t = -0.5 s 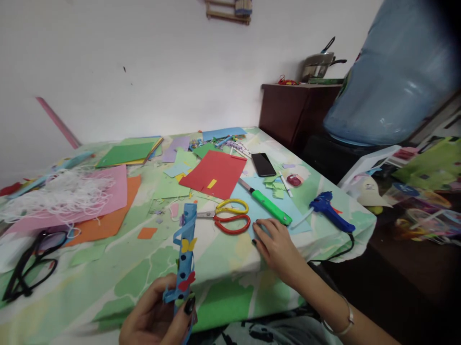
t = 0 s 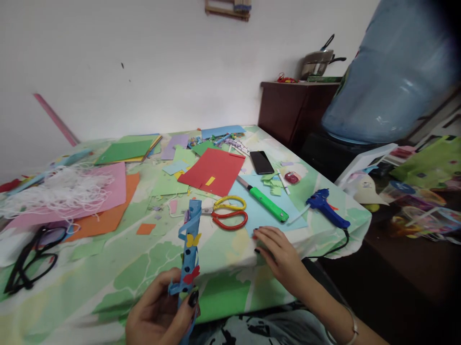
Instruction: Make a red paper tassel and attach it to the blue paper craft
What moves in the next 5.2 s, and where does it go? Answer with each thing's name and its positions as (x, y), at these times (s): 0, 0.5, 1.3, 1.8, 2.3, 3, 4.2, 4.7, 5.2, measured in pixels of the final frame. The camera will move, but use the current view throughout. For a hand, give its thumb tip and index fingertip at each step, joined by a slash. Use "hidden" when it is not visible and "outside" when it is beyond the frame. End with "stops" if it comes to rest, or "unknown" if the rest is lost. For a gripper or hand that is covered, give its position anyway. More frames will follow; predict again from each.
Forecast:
blue decorated paper tube: hidden hidden (209, 255) (209, 245) (220, 250) (222, 251) (223, 250) (217, 255) (224, 250)
small orange paper bow: hidden hidden (245, 228) (227, 244) (232, 207) hidden hidden (221, 204) (234, 210)
right hand: (261, 245)/(252, 231) (259, 253)/(251, 246) (249, 227)/(248, 225) (230, 240)/(235, 239) (239, 208)/(243, 207) (236, 209)/(237, 205) (239, 206)/(241, 206) (245, 207)/(249, 204) (240, 213)/(244, 204)

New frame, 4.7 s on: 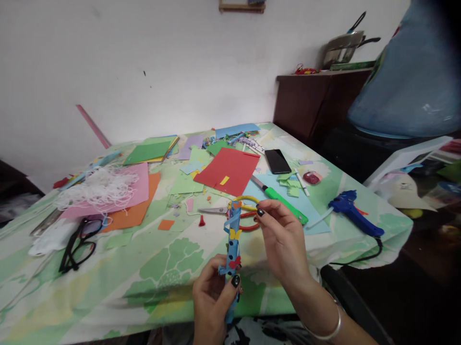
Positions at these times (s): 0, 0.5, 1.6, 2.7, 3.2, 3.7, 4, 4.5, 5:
blue decorated paper tube: (233, 257) (239, 252) (232, 249) (164, 188) (161, 192) stops
small orange paper bow: (236, 205) (250, 212) (240, 214) hidden hidden hidden hidden hidden hidden
left hand: (237, 273)/(234, 269) (242, 276)/(236, 274) (233, 271)/(228, 267) (158, 195)/(159, 194) (147, 190)/(148, 188) (211, 240)/(214, 238) (206, 239)/(211, 246) (191, 244)/(197, 248) (182, 201)/(185, 203)
right hand: (261, 209)/(266, 206) (257, 216)/(260, 207) (257, 211)/(254, 198) (271, 208)/(276, 207) unknown

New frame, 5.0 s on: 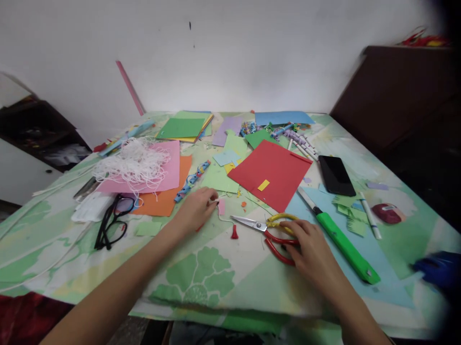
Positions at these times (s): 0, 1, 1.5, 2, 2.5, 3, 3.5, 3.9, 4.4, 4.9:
scissors with red and yellow handles: (265, 228) (300, 225) (307, 230) (293, 212) (303, 222) stops
small yellow paper strip: (264, 185) (264, 185) (268, 183) (263, 196) (256, 215) (257, 206) (258, 205) (259, 208) stops
left hand: (216, 202)/(217, 204) (224, 189)/(229, 187) (271, 184)/(269, 181) (266, 196)/(255, 197) (259, 212)/(255, 209) (263, 216)/(258, 208) (263, 218)/(258, 214) (262, 219)/(255, 214) (260, 216)/(258, 215) (260, 216)/(259, 218)
right hand: (288, 240)/(277, 225) (315, 247)/(319, 229) (308, 249)/(314, 226) (306, 231)/(304, 211) (267, 219)/(253, 211) (266, 217)/(261, 210) (262, 215)/(263, 214) (262, 214)/(265, 209) stops

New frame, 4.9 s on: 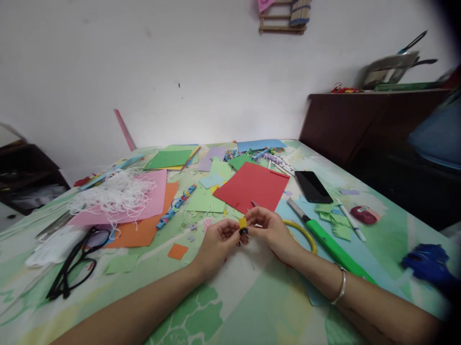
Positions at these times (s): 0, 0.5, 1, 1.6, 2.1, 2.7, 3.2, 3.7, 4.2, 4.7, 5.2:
scissors with red and yellow handles: (284, 225) (284, 225) (284, 225) (284, 225) (284, 225) (272, 223) (268, 212) (258, 211) (251, 230) stops
small yellow paper strip: (243, 222) (242, 224) (242, 226) (239, 225) (244, 229) (244, 235) (239, 226) (222, 207) stops
left hand: (244, 230)/(244, 233) (241, 232)/(243, 233) (239, 236)/(241, 240) (239, 235)/(241, 239) (245, 240)/(241, 241) (247, 243)/(240, 243) (239, 233)/(237, 231) (224, 212)/(224, 214) (222, 213)/(221, 216) stops
right hand: (243, 230)/(247, 221) (242, 232)/(247, 225) (247, 234)/(245, 227) (251, 231)/(247, 225) (244, 235)/(247, 239) (294, 244)/(289, 233) (280, 226)/(272, 208) (259, 229)/(256, 218) (251, 257)/(255, 243) (250, 256)/(252, 244) (250, 256)/(251, 244)

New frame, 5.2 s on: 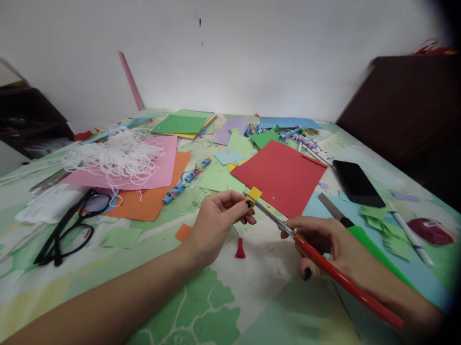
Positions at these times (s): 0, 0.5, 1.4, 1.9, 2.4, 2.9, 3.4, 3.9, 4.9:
scissors with red and yellow handles: (292, 233) (291, 233) (290, 232) (289, 233) (288, 232) (296, 220) (295, 222) (295, 224) (286, 226)
small yellow paper strip: (253, 196) (252, 196) (252, 196) (251, 196) (251, 196) (253, 202) (253, 209) (248, 199) (250, 205)
right hand: (289, 266)/(288, 247) (289, 264)/(284, 245) (290, 264)/(283, 246) (291, 262)/(284, 249) (290, 260)/(283, 248) (286, 246)/(292, 237) (286, 247)/(286, 234) (283, 251)/(282, 233) (278, 247)/(277, 222)

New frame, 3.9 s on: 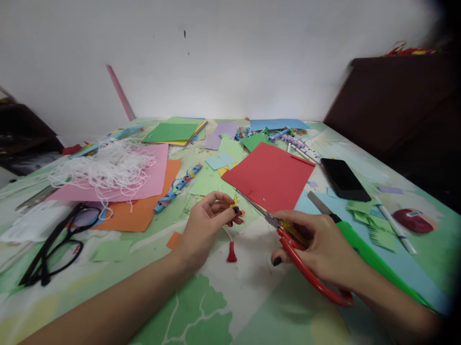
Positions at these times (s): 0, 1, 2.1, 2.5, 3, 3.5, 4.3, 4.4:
left hand: (240, 209)/(233, 205) (243, 210)/(243, 207) (240, 210)/(240, 207) (237, 209)/(236, 206) (235, 208)/(233, 206) (233, 205)/(230, 205) (239, 210)/(240, 207) (240, 211)/(241, 208)
right hand: (271, 251)/(270, 234) (267, 248)/(266, 223) (266, 249)/(266, 225) (265, 251)/(266, 226) (266, 249)/(266, 225) (272, 241)/(271, 219) (269, 247)/(267, 224) (270, 247)/(268, 225)

